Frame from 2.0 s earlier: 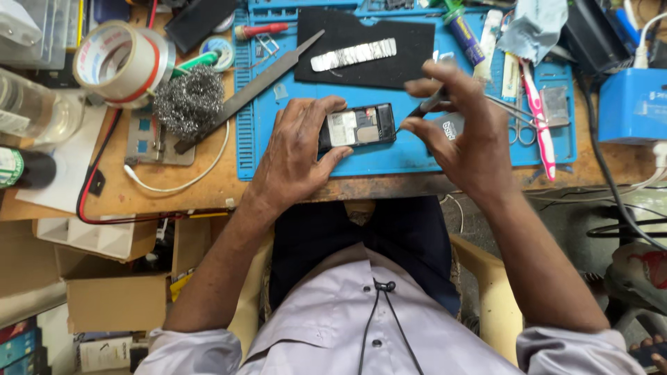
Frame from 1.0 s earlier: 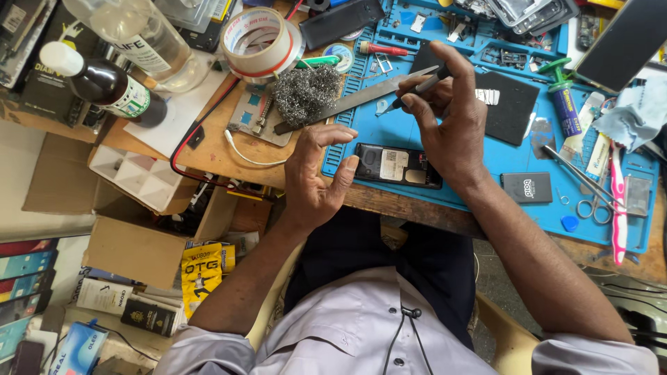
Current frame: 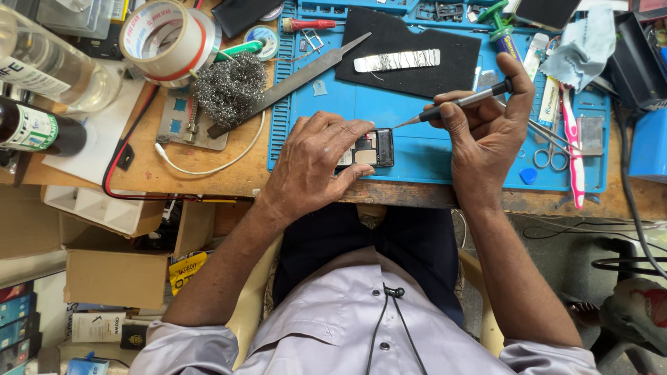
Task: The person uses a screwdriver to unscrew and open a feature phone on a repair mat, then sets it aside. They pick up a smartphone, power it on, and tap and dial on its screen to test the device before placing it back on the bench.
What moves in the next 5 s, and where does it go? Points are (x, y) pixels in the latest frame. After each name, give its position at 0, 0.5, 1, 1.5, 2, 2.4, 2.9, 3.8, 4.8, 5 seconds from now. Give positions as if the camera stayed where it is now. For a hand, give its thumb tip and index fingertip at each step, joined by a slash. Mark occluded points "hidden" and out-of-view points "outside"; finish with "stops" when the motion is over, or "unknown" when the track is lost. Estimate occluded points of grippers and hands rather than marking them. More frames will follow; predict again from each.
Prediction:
black feature phone: (356, 148) (357, 147) (355, 148) (356, 147) (355, 150) (351, 149) (349, 147) (350, 146) (344, 149) (339, 153)
precision screwdriver: (453, 106) (455, 108) (451, 114) (445, 124) (436, 135) (415, 103) (422, 96) (421, 96) (414, 93) (418, 85)
left hand: (371, 173)/(370, 123) (373, 174)/(370, 122) (372, 174)/(369, 124) (372, 173)/(371, 122) (372, 177)/(371, 127) (358, 177)/(360, 124) (337, 172)/(335, 122) (340, 172)/(334, 118) (335, 173)/(327, 119) (324, 177)/(319, 122)
right hand: (444, 104)/(500, 68) (441, 109)/(498, 73) (437, 116)/(495, 83) (429, 127)/(483, 99) (417, 137)/(459, 110) (400, 113)/(413, 62) (403, 114)/(414, 64) (393, 111)/(407, 60) (389, 103)/(418, 48) (393, 87)/(435, 5)

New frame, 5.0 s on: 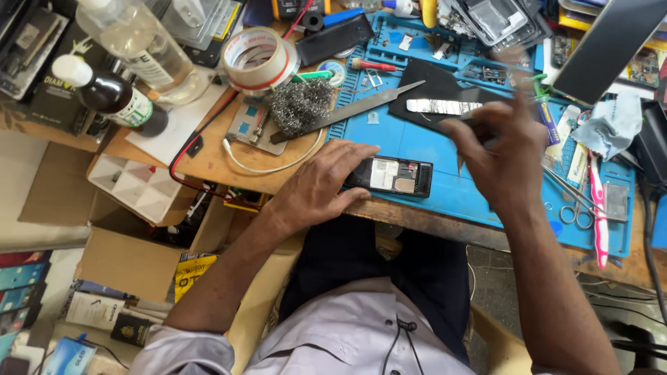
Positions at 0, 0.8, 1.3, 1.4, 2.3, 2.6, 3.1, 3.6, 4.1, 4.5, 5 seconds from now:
black feature phone: (388, 175) (424, 151) (496, 157) (497, 156) (495, 150) (493, 152) (509, 162) (436, 215) (474, 297) (564, 248) (522, 214)
precision screwdriver: (474, 127) (409, 163) stops
black phone battery: hidden (508, 198) (511, 202) (507, 209) (488, 166) (486, 162) hidden hidden hidden hidden hidden
white charging cable: hidden (516, 275) (516, 275) (516, 275) (516, 275) (516, 275) (516, 275) (516, 275) (565, 314) (512, 314) outside
left hand: (367, 195)/(376, 146) (398, 125)/(405, 90) (515, 133)/(537, 100) (513, 133)/(526, 103) (500, 120)/(513, 107) (498, 118)/(509, 106) (511, 177)/(514, 135) (438, 226)/(443, 213) (474, 295)/(495, 282) (554, 248)/(564, 258) (518, 215)/(520, 225)
right hand: (446, 127)/(495, 67) (521, 218)/(537, 185) (511, 210)/(530, 190) (510, 217)/(531, 199) (505, 164)/(510, 146) (496, 168)/(493, 144) (465, 230)/(524, 201) (567, 317)/(551, 306) (501, 307)/(493, 299) outside/(501, 360) outside

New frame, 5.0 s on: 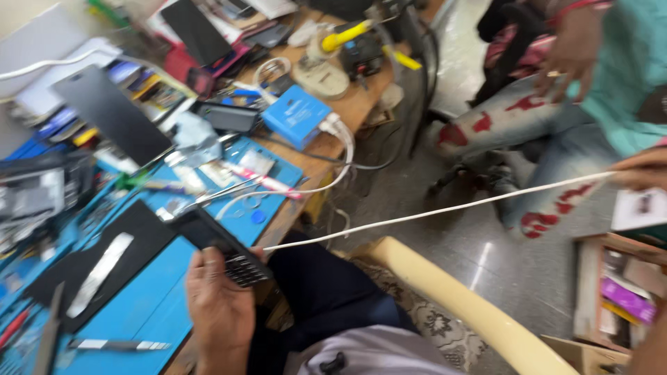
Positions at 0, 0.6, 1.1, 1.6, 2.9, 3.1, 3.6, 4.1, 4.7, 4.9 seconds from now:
black feature phone: (219, 247) (145, 280) (160, 280) (143, 291) (149, 232) stops
white charging cable: (438, 211) (282, 299) (246, 301) (208, 286) (234, 284) stops
light blue smartphone: hidden hidden hidden hidden hidden hidden (618, 121) (421, 203) (81, 347) outside
translucent phone case with blue camera ring: hidden hidden hidden hidden hidden hidden (617, 124) (422, 206) (85, 348) outside
left hand: (217, 252)/(229, 250) (121, 298)/(143, 266) (142, 292)/(163, 258) (130, 305)/(135, 275) outside outside (165, 351)/(180, 325) (219, 361)/(259, 295) outside/(55, 317) outside
right hand: (598, 191)/(593, 184) (310, 240)/(296, 222) (211, 283)/(199, 271) (211, 285)/(202, 274) (168, 235)/(166, 205) (246, 236)/(245, 206) (629, 172)/(655, 169) (536, 215)/(535, 196) (181, 248)/(141, 238) (188, 234)/(166, 228)

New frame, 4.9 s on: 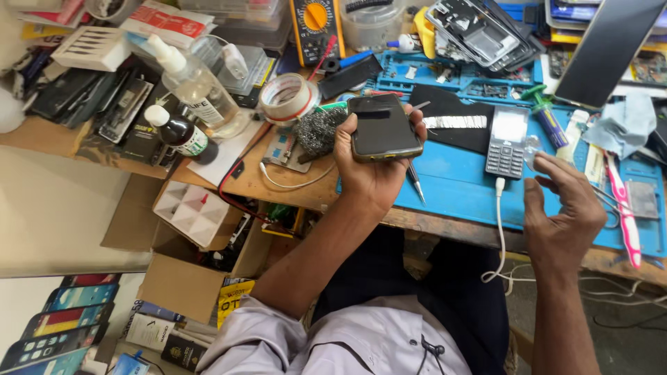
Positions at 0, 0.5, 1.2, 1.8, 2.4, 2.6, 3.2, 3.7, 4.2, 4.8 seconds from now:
light blue smartphone: (382, 127) (377, 116) (413, 127) (425, 158) (411, 198) (407, 215) (385, 263) (389, 295) (396, 297) (396, 306)
translucent phone case with blue camera ring: (382, 130) (377, 120) (407, 130) (418, 159) (406, 199) (404, 216) (379, 262) (383, 291) (400, 269) (401, 272)
left hand: (352, 114)/(392, 101) (344, 105)/(381, 94) (396, 135)/(404, 112) (413, 163)/(421, 148) (399, 179)/(401, 158) (401, 193)/(400, 176) (385, 228)/(385, 228) (401, 257)/(399, 255) (386, 240)/(418, 250) (380, 244)/(423, 265)
right hand: (529, 178)/(536, 159) (538, 182)/(551, 173) (450, 154)/(452, 142) (468, 142)/(471, 126) (449, 174)/(448, 164) (443, 190)/(446, 161) (405, 251)/(408, 222) (412, 271)/(411, 253) (424, 273)/(428, 263) (408, 288)/(422, 275)

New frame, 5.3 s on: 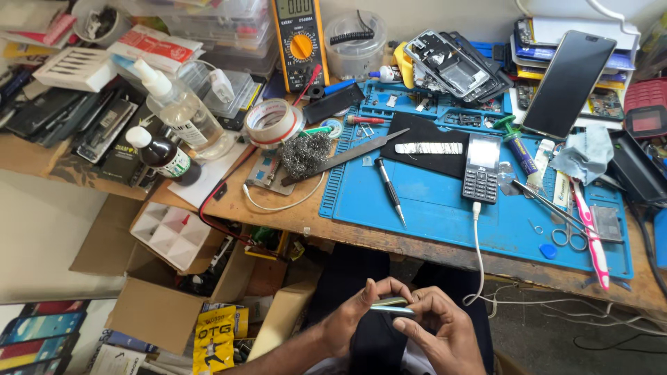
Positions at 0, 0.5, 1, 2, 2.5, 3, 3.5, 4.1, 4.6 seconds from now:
light blue smartphone: (381, 333) (491, 291) (462, 163) (439, 94) (438, 95) (438, 96) (408, 97) (393, 96) (363, 91)
translucent phone case with blue camera ring: (389, 301) (334, 192) (342, 99) stops
metal tweezers: (549, 206) (549, 206) (549, 206) (549, 206) (549, 206) (549, 206) (557, 204) (566, 201) (636, 192)
left hand: (365, 280)/(406, 301) (265, 123)/(326, 115) (436, 190)/(456, 142) (420, 96)/(433, 80) (423, 98)/(434, 82) (421, 99)/(433, 80) (412, 102)/(427, 66) (404, 101)/(407, 62) (374, 100)/(367, 54)
right hand: (400, 323)/(409, 319) (564, 267)/(569, 276) (454, 118)/(442, 111) (444, 100)/(449, 79) (441, 102)/(446, 81) (441, 105)/(443, 82) (505, 74)/(515, 47) (593, 231)/(594, 212) (648, 211)/(652, 195)

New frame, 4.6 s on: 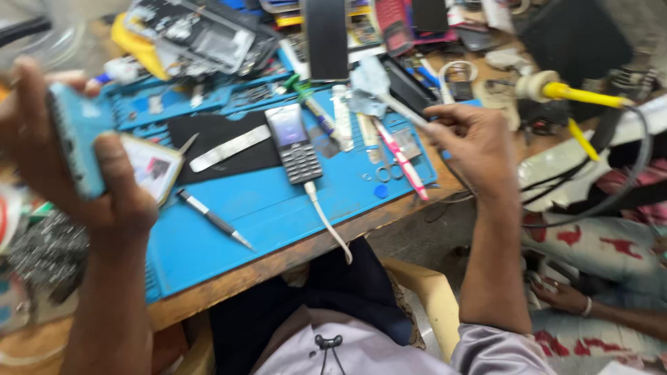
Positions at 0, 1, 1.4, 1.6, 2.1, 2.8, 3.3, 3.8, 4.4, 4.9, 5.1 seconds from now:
light blue smartphone: (81, 141) (139, 145) (162, 146) (163, 144) (201, 140) (196, 147) (200, 147) (201, 149) (204, 148) stops
metal tweezers: (417, 120) (367, 164) (367, 164) (367, 164) (367, 164) (367, 164) (367, 164) (367, 164) (367, 164) hidden hidden
metal scalpel: hidden (402, 105) (389, 94) (443, 100) (387, 92) (316, 117) (316, 124) (315, 111) (315, 143) (310, 82) (315, 89)
light blue cloth: (369, 85) (369, 85) (355, 88) (388, 89) (383, 94) (369, 108) stops
left hand: (113, 144)/(41, 82) (164, 138)/(123, 82) (186, 142)/(154, 85) (184, 139)/(152, 83) (211, 143)/(190, 91) (219, 143)/(196, 89) (220, 145)/(200, 92) (224, 148)/(201, 94) (226, 146)/(204, 93) (227, 147)/(208, 100) (231, 144)/(210, 98)
right hand: (429, 128)/(426, 113) (403, 114)/(402, 102) (395, 101)/(408, 99) (455, 101)/(461, 90) (370, 107)/(370, 98) (239, 154)/(260, 124) (234, 159)/(257, 131) (237, 154)/(261, 127) (234, 165)/(252, 141) (240, 142)/(265, 108) (242, 142)/(263, 110)

